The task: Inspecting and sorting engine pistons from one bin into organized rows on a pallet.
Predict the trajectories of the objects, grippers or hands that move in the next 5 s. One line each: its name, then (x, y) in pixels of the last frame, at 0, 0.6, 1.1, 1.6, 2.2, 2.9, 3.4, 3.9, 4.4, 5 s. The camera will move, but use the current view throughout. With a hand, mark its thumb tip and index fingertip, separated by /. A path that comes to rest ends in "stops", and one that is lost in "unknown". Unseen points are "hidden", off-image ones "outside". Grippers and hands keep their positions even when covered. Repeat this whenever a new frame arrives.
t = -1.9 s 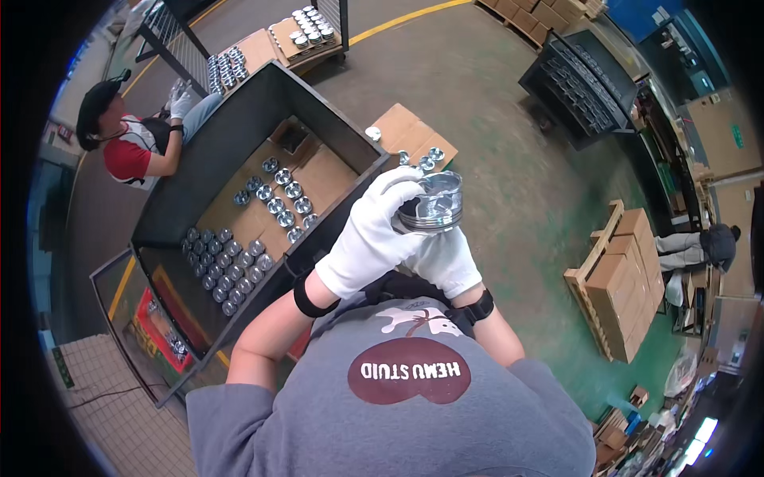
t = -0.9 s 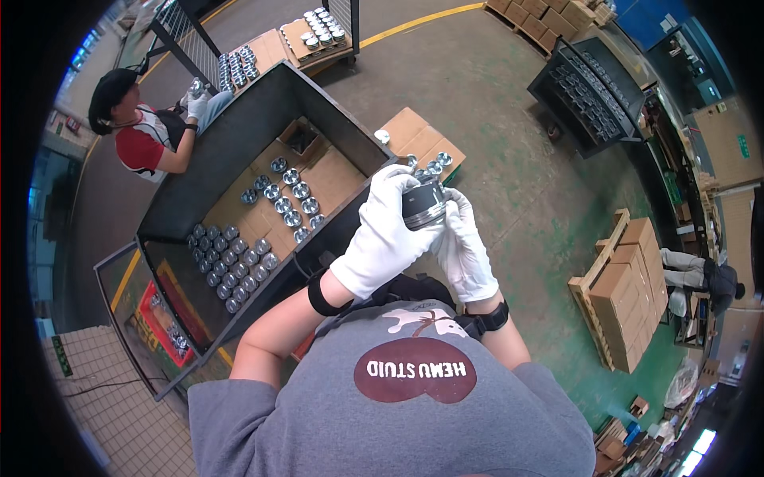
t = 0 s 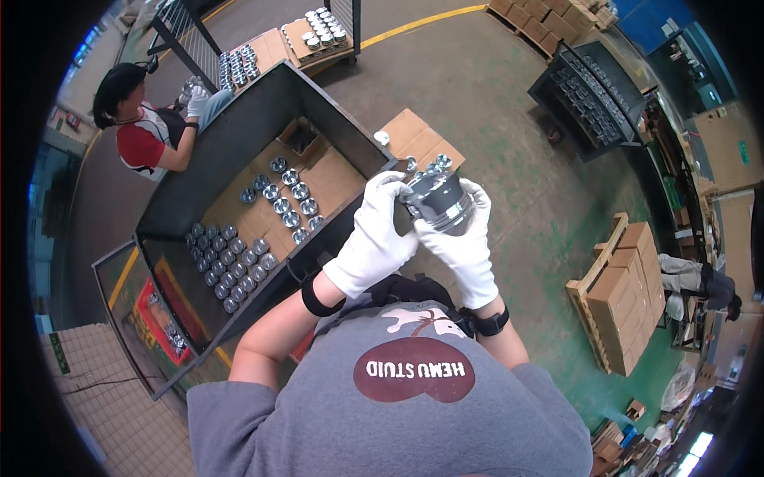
silver engine piston: (439, 200) (435, 200) (448, 224) (444, 233) (439, 220) (458, 224) (347, 216) (238, 225) (258, 207) (259, 205)
left hand: (410, 228)/(407, 191) (421, 213)/(399, 178) (452, 248)/(435, 191) (436, 255)/(435, 199) (433, 252)/(417, 193) (459, 255)/(439, 197) (381, 240)/(353, 200) (253, 236)/(253, 237) (265, 218)/(260, 212) (273, 257)/(264, 249)
right hand: (416, 221)/(458, 180) (469, 204)/(441, 185) (466, 200)/(433, 184) (483, 197)/(449, 177) (474, 197)/(439, 185) (456, 223)/(431, 198) (393, 180)/(360, 184) (344, 209)/(349, 204) (351, 201)/(353, 197) (348, 199)/(350, 195)

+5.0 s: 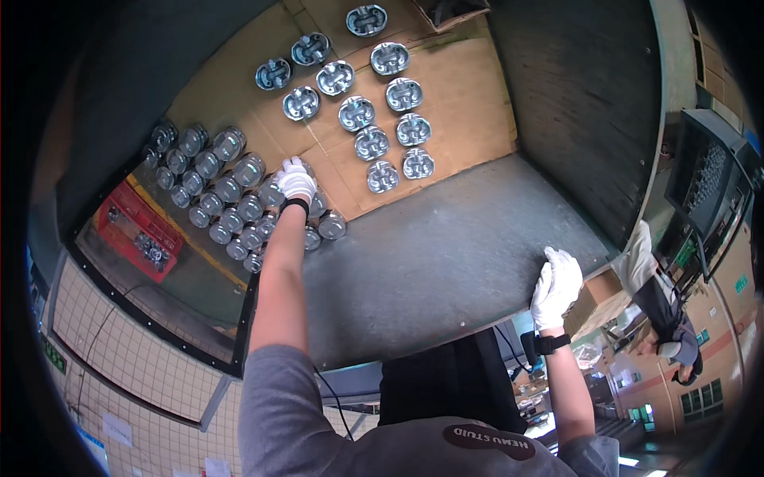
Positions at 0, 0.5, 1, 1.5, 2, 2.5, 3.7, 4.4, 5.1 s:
silver engine piston: (301, 174) (500, 419) (602, 462) outside (587, 475) (586, 453) (711, 354) hidden hidden
left hand: (314, 179)/(296, 160) (471, 353)/(477, 329) (570, 449)/(583, 423) (585, 452)/(582, 430) (596, 443)/(597, 423) (595, 430)/(595, 414) (695, 344)/(708, 315) (747, 266)/(755, 236) unknown
right hand: (547, 267)/(550, 252) (547, 339)/(550, 318) (617, 417)/(615, 407) (616, 431)/(614, 429) (610, 424)/(604, 424) (598, 399)/(596, 395) (703, 318)/(704, 313) (751, 224)/(749, 223) unknown

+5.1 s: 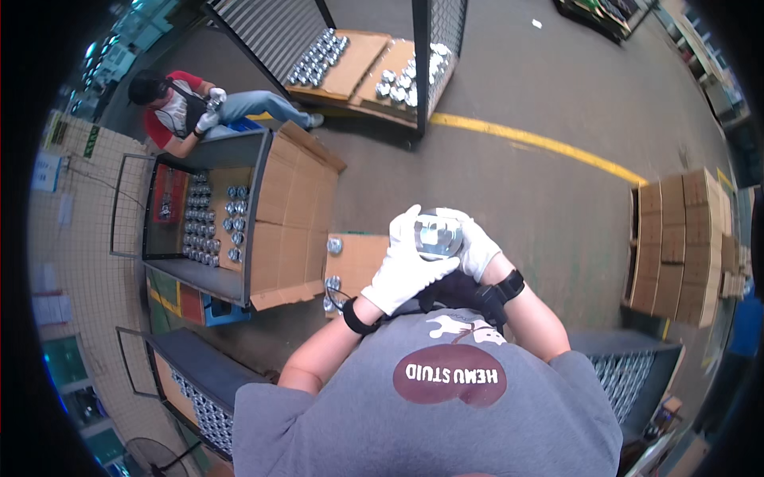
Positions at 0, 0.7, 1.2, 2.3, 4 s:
silver engine piston: (437, 235) (338, 108) (364, 58) (390, 69) (364, 98)
left hand: (454, 266)/(416, 209) (361, 131)/(345, 133) (375, 81)/(365, 74) (399, 92)/(394, 87) (451, 348)/(456, 347)
right hand: (445, 209)/(434, 214) (491, 24)/(485, 25) outside outside/(517, 1) (374, 180)/(375, 179)

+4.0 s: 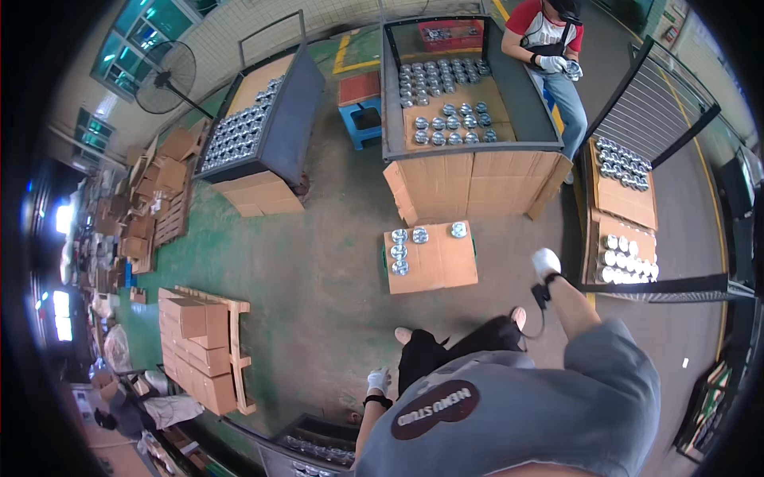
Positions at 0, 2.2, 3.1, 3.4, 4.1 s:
left hand: (385, 365)/(387, 369) (327, 121)/(325, 125) (418, 92)/(425, 88) (420, 108)/(435, 105) (413, 97)/(430, 94)
right hand: (538, 266)/(539, 266) (385, 198)/(389, 206) (404, 128)/(399, 137) (402, 122)/(401, 127) (406, 107)/(409, 113)

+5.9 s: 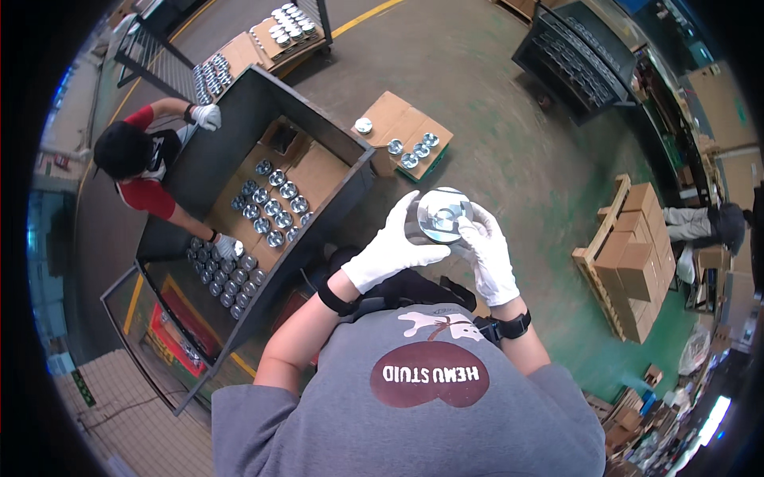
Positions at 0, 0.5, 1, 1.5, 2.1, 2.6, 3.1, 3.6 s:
silver engine piston: (444, 215) (497, 173) (511, 63) (458, 12) (364, 19) (319, 5) (284, 33) (268, 32)
left hand: (444, 255)/(420, 199) (492, 204)/(481, 154) (526, 73)/(496, 55) (469, 13)/(447, 16) (365, 20)/(360, 32) (321, 4)/(316, 17) (291, 32)/(282, 49) (277, 29)/(265, 38)
right hand: (463, 225)/(468, 205) (510, 185)/(516, 175) (518, 69)/(520, 67) (476, 5)/(477, 9) outside outside outside outside

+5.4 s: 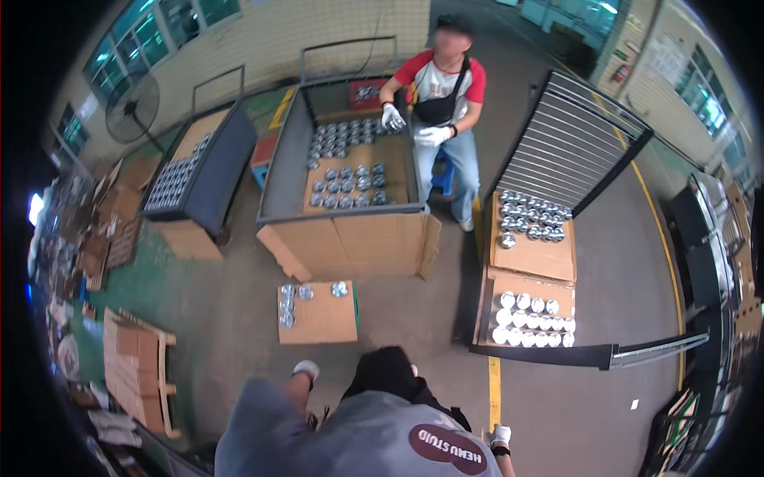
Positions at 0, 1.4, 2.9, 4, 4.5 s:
left hand: (314, 371)/(312, 372) (233, 414)/(235, 414) (225, 194)/(227, 196) (275, 120)/(277, 121) (326, 184)/(327, 185)
right hand: (490, 422)/(491, 424) (290, 333)/(294, 334) (268, 274)/(269, 273) (304, 169)/(313, 167) (321, 203)/(328, 204)

